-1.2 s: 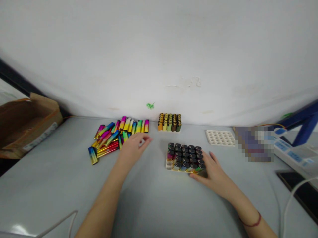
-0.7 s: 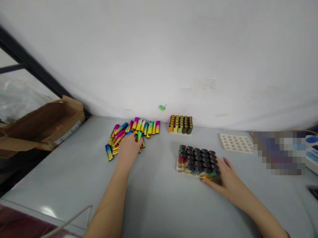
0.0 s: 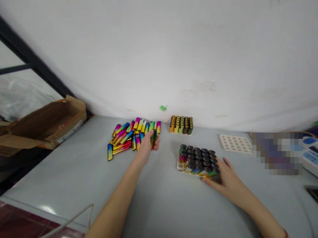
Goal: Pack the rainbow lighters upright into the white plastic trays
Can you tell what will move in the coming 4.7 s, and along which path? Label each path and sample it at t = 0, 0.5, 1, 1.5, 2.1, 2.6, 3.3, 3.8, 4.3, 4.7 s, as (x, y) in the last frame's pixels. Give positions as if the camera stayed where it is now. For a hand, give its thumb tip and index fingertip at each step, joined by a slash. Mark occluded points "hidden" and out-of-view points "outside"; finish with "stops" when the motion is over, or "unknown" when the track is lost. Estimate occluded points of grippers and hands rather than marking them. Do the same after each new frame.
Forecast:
green and gold lighter: (153, 139) (160, 145) (164, 146) (166, 147) (168, 146) (178, 160) (181, 161) stops
left hand: (155, 130)/(157, 137) (158, 135)/(163, 145) (164, 137)/(167, 144) (166, 137)/(169, 146) (169, 137)/(175, 144) (178, 163)/(178, 158) (181, 163)/(181, 157) (182, 165)/(185, 157) (135, 134)/(134, 134) (135, 133)/(132, 130)

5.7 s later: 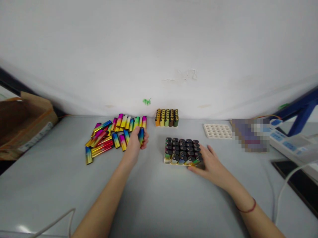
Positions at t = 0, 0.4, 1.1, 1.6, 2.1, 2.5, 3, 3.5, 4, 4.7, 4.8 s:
blue and gold lighter: (141, 137) (143, 138) (142, 137) (138, 138) (140, 137) (150, 141) (165, 159) (168, 160) stops
left hand: (140, 125)/(144, 132) (142, 130)/(146, 138) (141, 127)/(145, 137) (137, 128)/(139, 139) (137, 125)/(143, 137) (152, 137)/(155, 137) (163, 161)/(163, 157) (168, 165)/(163, 160) (131, 136)/(131, 137) unknown

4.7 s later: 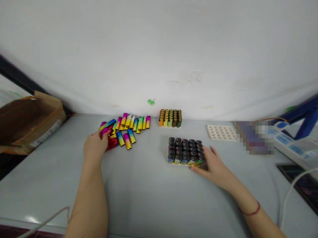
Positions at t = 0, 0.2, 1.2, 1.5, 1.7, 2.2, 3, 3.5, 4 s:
white tray filled with rainbow lighters: (186, 152) (186, 152) (193, 141) (197, 138) (199, 132) (202, 125) (203, 123) stops
white plastic tray: (222, 133) (222, 133) (222, 133) (222, 133) (224, 132) (225, 148) (199, 162) (173, 157) (174, 157)
blue and gold lighter: (171, 159) (171, 159) (179, 146) (183, 143) (187, 137) (191, 129) (193, 127) stops
right hand: (191, 166)/(194, 146) (191, 166)/(194, 146) (216, 154)/(212, 139) (218, 151)/(213, 137) (224, 142)/(222, 128) (225, 155)/(224, 143) (200, 173)/(198, 152) (178, 166)/(177, 150) (178, 166)/(177, 151)

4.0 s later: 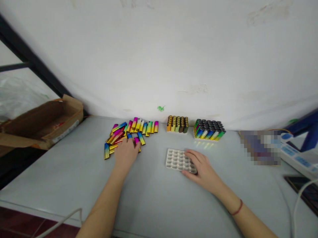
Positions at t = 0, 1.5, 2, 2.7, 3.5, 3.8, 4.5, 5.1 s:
pink and gold lighter: (137, 143) (160, 143) (156, 141) (158, 142) (168, 143) (172, 147) stops
left hand: (139, 142)/(133, 142) (159, 132)/(162, 143) (154, 131)/(158, 143) (156, 133)/(160, 143) (171, 144)/(173, 142) (174, 148)/(177, 145) (172, 147)/(175, 143) (172, 147)/(175, 140)

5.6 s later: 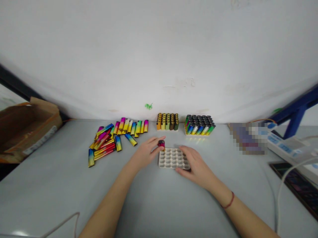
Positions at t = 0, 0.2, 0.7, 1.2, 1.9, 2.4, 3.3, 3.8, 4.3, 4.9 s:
blue and gold lighter: (131, 139) (131, 139) (131, 139) (132, 140) (139, 139) (145, 134) (140, 140) (139, 140) (138, 140) (143, 140)
left hand: (163, 146)/(167, 138) (163, 146)/(167, 137) (164, 147)/(164, 144) (135, 134)/(132, 134) (140, 140)/(140, 140) (150, 132)/(149, 136) (137, 130)/(144, 141) (137, 132)/(142, 141) (135, 132)/(140, 141) (137, 129)/(146, 137)

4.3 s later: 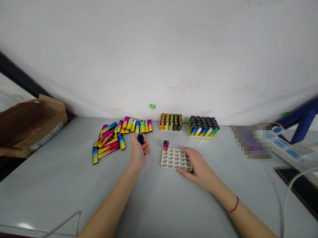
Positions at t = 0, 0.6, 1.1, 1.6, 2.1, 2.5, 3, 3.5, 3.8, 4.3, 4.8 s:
blue and gold lighter: (141, 139) (147, 140) (155, 141) (164, 147) (165, 148) stops
blue and gold lighter: (121, 142) (121, 142) (121, 142) (121, 142) (121, 142) (121, 142) (121, 142) (121, 142) (122, 140) (134, 140) (148, 134)
left hand: (139, 131)/(143, 140) (141, 128)/(150, 136) (157, 140)/(157, 138) (164, 149)/(165, 145) (166, 150)/(164, 146) (166, 149)/(164, 146) (166, 152)/(164, 146) (152, 139)/(151, 140) (128, 139)/(121, 138) (133, 143)/(134, 137) (152, 133)/(151, 136)

